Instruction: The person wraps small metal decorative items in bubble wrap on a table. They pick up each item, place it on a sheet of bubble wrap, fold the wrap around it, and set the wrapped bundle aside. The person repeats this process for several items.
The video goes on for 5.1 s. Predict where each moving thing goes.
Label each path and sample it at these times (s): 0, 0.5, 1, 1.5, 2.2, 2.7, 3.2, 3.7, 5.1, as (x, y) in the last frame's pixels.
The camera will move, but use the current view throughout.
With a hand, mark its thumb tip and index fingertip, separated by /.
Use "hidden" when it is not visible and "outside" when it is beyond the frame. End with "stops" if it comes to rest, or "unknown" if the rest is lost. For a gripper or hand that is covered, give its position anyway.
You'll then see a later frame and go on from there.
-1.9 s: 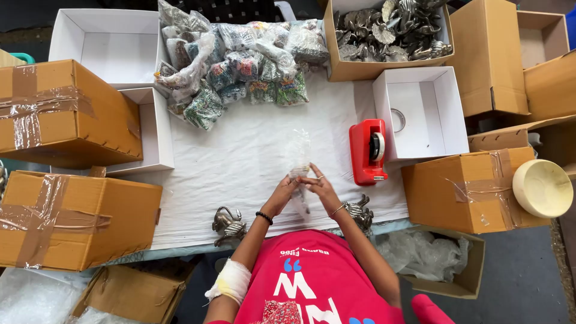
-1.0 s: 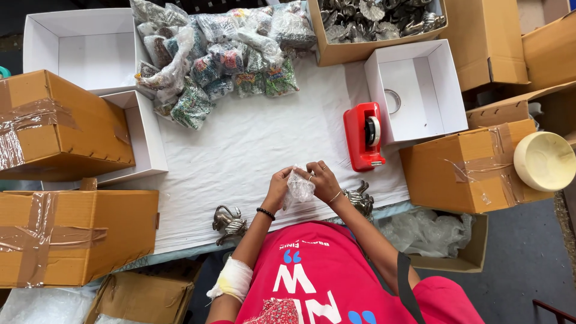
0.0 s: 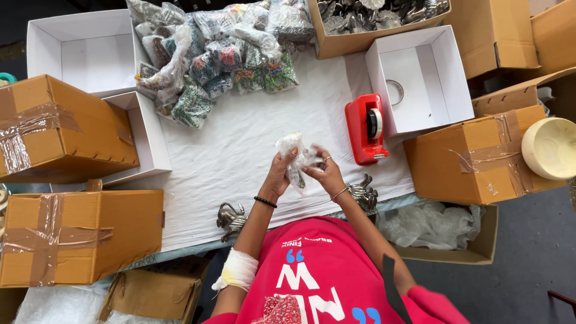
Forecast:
small bubble-wrapped ornament: (295, 157) (286, 146) (275, 146) (286, 162) (300, 161) (302, 159) (300, 164) (295, 165) (293, 171)
left hand: (294, 149)/(297, 144) (292, 150)/(287, 139) (286, 153)/(279, 140) (291, 169)/(279, 160) (290, 158)/(292, 152) (296, 158)/(299, 159) (297, 159)/(296, 156) (300, 161)/(298, 154) (289, 178)/(297, 168)
right hand: (307, 166)/(313, 149) (299, 169)/(296, 163) (313, 179)/(300, 171) (385, 160)/(387, 154) (359, 184)/(367, 174) (298, 162)/(300, 153) (298, 162)/(300, 149) (299, 157)/(302, 151) (382, 138)/(385, 137)

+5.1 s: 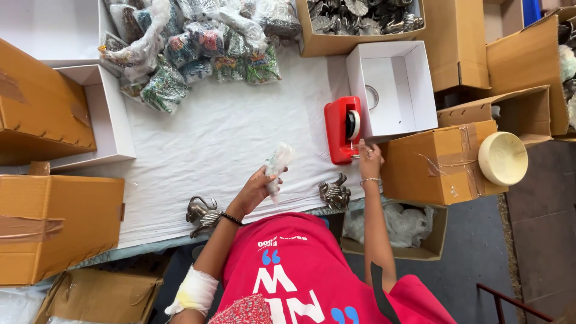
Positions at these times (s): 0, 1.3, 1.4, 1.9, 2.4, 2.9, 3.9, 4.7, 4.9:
small bubble-wrapped ornament: (277, 167) (250, 182) (253, 183) (267, 167) (258, 157) (223, 39) hidden hidden hidden
left hand: (274, 174)/(280, 164) (259, 187)/(254, 176) (262, 188)/(258, 177) (240, 179)/(236, 167) (263, 155)/(262, 159) (224, 49)/(208, 38) (252, 178)/(246, 163) (258, 177)/(252, 168) (255, 177)/(250, 170)
right hand: (361, 142)/(364, 142) (255, 176)/(260, 157) (256, 171)/(264, 145) (280, 159)/(287, 156) (278, 149)/(273, 157) (265, 145)/(267, 149) (323, 209)/(323, 207) (373, 236)/(375, 231) (373, 239)/(375, 233)

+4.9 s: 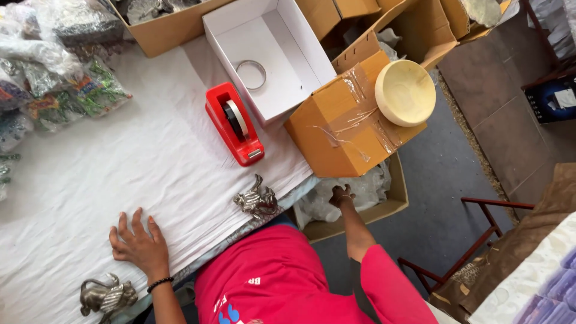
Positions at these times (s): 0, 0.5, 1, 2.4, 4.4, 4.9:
clear bubble wrap sheet: hidden hidden (350, 201) (164, 178) (72, 226) (126, 220)
left hand: (151, 220)/(141, 216) (153, 219)/(142, 211) (238, 211)/(241, 203) (120, 203)/(138, 189) (52, 212)/(63, 209) (103, 209)/(111, 209)
right hand: (332, 201)/(332, 193) (325, 203)/(330, 195) (363, 207)/(364, 205) (192, 181)/(202, 164) unknown

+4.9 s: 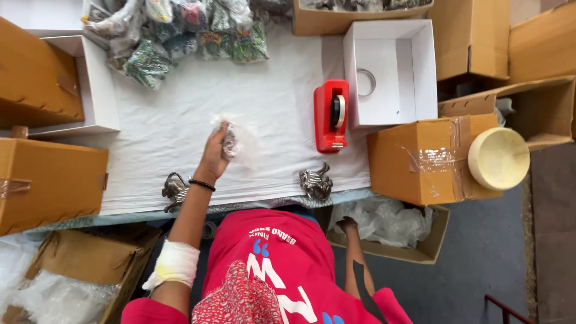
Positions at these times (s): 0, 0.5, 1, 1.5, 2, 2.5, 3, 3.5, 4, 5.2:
clear bubble wrap sheet: (232, 141) (262, 144) (249, 115) (255, 110) (281, 104) (239, 117) (232, 114) (223, 106) (242, 98) (242, 98)
left hand: (223, 123)/(227, 127) (258, 129)/(261, 134) (240, 108)/(230, 97) (231, 96)/(238, 94) (142, 96)/(160, 100) (210, 112)/(212, 109) (197, 128)/(189, 111) (236, 112)/(230, 93) (222, 109)/(212, 91) (229, 124)/(218, 109)
right hand: (339, 218)/(342, 213) (280, 139)/(287, 117) (276, 108)/(277, 108) (288, 88)/(284, 95) (326, 76)/(322, 77) (259, 183)/(241, 166) (272, 113)/(275, 108) (244, 128)/(246, 104) outside outside

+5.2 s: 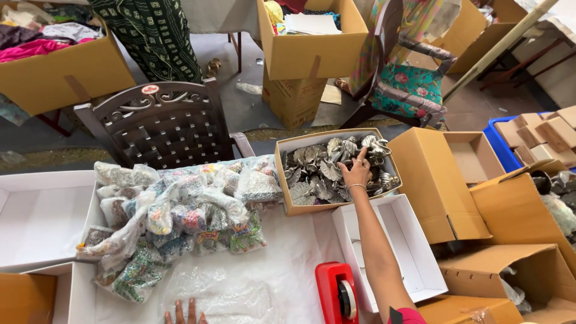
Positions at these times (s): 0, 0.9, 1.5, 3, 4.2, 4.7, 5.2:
clear bubble wrap sheet: (225, 297) (225, 297) (225, 297) (175, 323) outside outside (171, 318)
silver metal figurine: (373, 150) (358, 204) (189, 313) outside stops
left hand: (204, 309)/(192, 296) (199, 303)/(181, 294) (202, 323)/(190, 304) outside outside outside outside
right hand: (337, 164)/(367, 147) (382, 218)/(361, 204) outside/(188, 306) outside outside outside outside

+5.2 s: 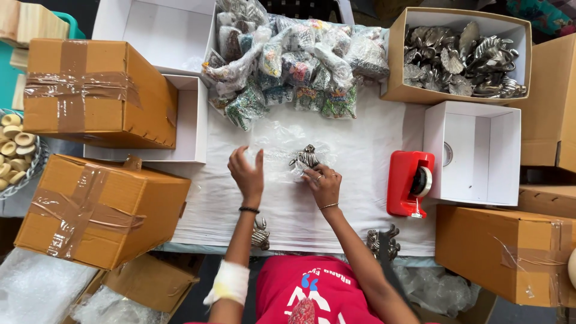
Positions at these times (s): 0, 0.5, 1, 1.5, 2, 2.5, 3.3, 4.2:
clear bubble wrap sheet: (286, 153) (282, 157) (281, 146) (287, 161) (302, 170) (299, 165) (289, 178) (299, 173)
silver metal figurine: (306, 159) (306, 159) (306, 159) (306, 159) (306, 159) (306, 159) (298, 177) (308, 181)
left hand: (262, 152)/(248, 146) (265, 197)/(262, 182) (261, 182)/(283, 182) (280, 197)/(286, 194) (309, 153)/(314, 149) (312, 140)/(309, 137) (273, 199)/(261, 189) (294, 199)/(297, 191)
right hand: (303, 178)/(306, 170) (310, 173)/(308, 162) (299, 177)/(306, 162) (299, 181)/(299, 170) (306, 191)/(306, 183) (297, 190)/(302, 173) (314, 189)/(304, 168) (314, 189)/(306, 163)

